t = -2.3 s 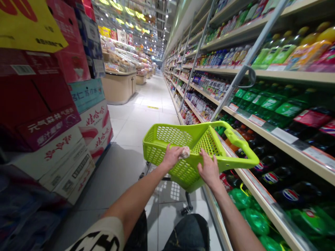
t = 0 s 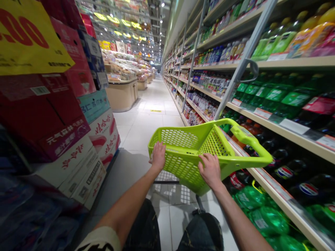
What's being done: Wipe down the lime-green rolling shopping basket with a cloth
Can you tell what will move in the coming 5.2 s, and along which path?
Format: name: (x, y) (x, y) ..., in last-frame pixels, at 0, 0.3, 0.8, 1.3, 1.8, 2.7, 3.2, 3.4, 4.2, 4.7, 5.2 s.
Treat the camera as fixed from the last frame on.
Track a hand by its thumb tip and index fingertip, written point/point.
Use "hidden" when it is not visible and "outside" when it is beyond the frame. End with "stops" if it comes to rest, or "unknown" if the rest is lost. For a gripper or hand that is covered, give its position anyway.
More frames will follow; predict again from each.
small white cloth: (152, 160) (158, 155) (167, 148) (178, 150) (178, 151) (172, 149) (168, 148) (171, 150) hidden hidden hidden
left hand: (161, 154)/(164, 145) (157, 154)/(160, 143) (160, 152)/(166, 145) (170, 153)/(176, 147) (171, 153)/(176, 147) (169, 155)/(175, 148) (164, 155)/(170, 147) (166, 155)/(173, 148) (159, 155)/(164, 146) stops
right hand: (201, 162)/(199, 156) (201, 163)/(199, 156) (205, 162)/(202, 155) (206, 160)/(204, 154) (206, 161)/(203, 154) (208, 164)/(204, 156) (210, 165)/(206, 157) stops

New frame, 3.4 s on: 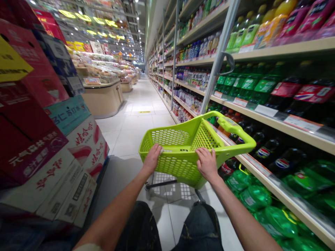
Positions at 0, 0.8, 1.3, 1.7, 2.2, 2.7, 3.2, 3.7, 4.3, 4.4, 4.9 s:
lime-green rolling shopping basket: (186, 150) (188, 150) (188, 150) (188, 151) (194, 154) (190, 151) (189, 151) (189, 151) (189, 157) (189, 157) (188, 163)
small white cloth: (161, 150) hidden hidden hidden (163, 152) (167, 152) (176, 148) (180, 149) (174, 155) (183, 155) (197, 154)
left hand: (156, 155)/(162, 148) (149, 157)/(153, 147) (148, 157)/(153, 147) (147, 156)/(151, 147) (159, 158)/(163, 149) (167, 157)/(167, 147) unknown
right hand: (200, 159)/(195, 151) (199, 159)/(195, 151) (198, 159)/(195, 151) (199, 160)/(195, 151) (197, 160)/(195, 153) (176, 162)/(174, 153) (176, 149)/(175, 142) (180, 149)/(177, 143) (174, 164)/(172, 160) (183, 165)/(182, 159) (200, 164)/(192, 159)

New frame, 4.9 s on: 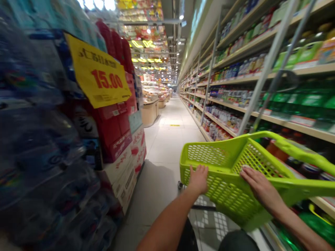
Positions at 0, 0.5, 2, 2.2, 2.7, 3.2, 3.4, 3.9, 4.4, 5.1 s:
lime-green rolling shopping basket: (236, 176) (235, 176) hidden (231, 177) (235, 177) (235, 180) (235, 181) (239, 183) (235, 179) (236, 174)
small white cloth: (245, 169) (281, 175) (281, 180) (261, 179) (232, 173) (192, 190) (190, 185) (191, 187) (187, 187) (207, 167)
right hand: (251, 180)/(239, 173) (288, 189)/(275, 180) (289, 195)/(274, 183) (266, 189)/(255, 177) (226, 182)/(219, 175) (185, 193)/(183, 193) (193, 191)/(187, 186) (188, 199)/(187, 183) (188, 191)/(183, 186) (206, 186)/(200, 177)

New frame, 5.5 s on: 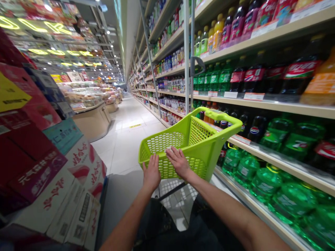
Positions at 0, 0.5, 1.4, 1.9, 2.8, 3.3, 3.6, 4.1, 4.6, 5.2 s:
small white cloth: (170, 150) (179, 155) (196, 159) (205, 147) (227, 125) (223, 119) (197, 137) (203, 128) (197, 135) (172, 148)
left hand: (155, 173)/(157, 158) (167, 171)/(169, 155) (177, 166)/(179, 151) (182, 164)/(183, 149) (182, 166)/(183, 150) (175, 167)/(174, 151) (171, 168)/(170, 153) (164, 171)/(162, 155) (156, 174)/(153, 159) (154, 177)/(148, 164)
right hand: (172, 166)/(166, 161) (183, 165)/(177, 161) (198, 162)/(192, 158) (211, 154)/(203, 149) (230, 137)/(222, 131) (220, 130)/(212, 124) (203, 144)/(194, 141) (203, 140)/(195, 135) (200, 145)/(192, 140) (178, 154)/(170, 151)

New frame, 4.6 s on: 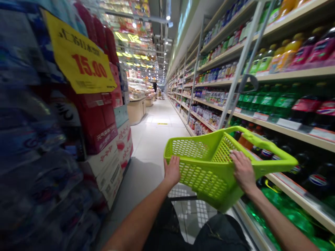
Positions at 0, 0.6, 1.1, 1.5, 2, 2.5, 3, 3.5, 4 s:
lime-green rolling shopping basket: (214, 165) (211, 161) (209, 159) (204, 153) (202, 151) (202, 152) (205, 151) stops
small white cloth: (232, 153) (200, 155) (208, 150) (196, 157) (191, 163) (195, 166) (200, 168) (205, 166) (193, 184)
left hand: (178, 171)/(178, 157) (176, 174)/(173, 160) (177, 178)/(177, 164) (183, 185)/(183, 169) (181, 174)/(181, 163) (183, 166)/(182, 164) (183, 170)/(185, 163) (187, 175)/(193, 164) (184, 171)/(192, 163)
right hand: (233, 164)/(224, 155) (204, 163)/(197, 156) (210, 157)/(205, 151) (201, 166)/(194, 159) (196, 172)/(188, 164) (201, 175)/(193, 166) (203, 179)/(197, 167) (208, 177)/(203, 167) (196, 189)/(190, 184)

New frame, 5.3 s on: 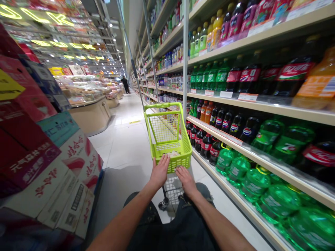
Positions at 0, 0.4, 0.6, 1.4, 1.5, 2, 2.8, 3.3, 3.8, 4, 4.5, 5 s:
small white cloth: (177, 169) (188, 160) (189, 160) (191, 166) (191, 153) (174, 153) (155, 160) (166, 158) (176, 169) (178, 154) (187, 151) (174, 153)
left hand: (163, 169)/(170, 158) (169, 170)/(177, 159) (168, 171)/(176, 159) (161, 171)/(168, 159) (161, 172)/(167, 159) (154, 174)/(159, 160) (144, 177)/(147, 161) (149, 173)/(153, 158) (160, 171)/(165, 158) (161, 170)/(167, 157) (167, 170)/(174, 158) (159, 169)/(162, 157)
right hand: (183, 174)/(175, 169) (191, 170)/(186, 160) (192, 169)/(187, 160) (194, 168)/(190, 158) (192, 166)/(188, 156) (179, 168)/(172, 161) (159, 174)/(152, 170) (168, 173)/(161, 169) (178, 173)/(171, 170) (182, 168)/(174, 162) (189, 165)/(182, 157) (177, 159)/(170, 153)

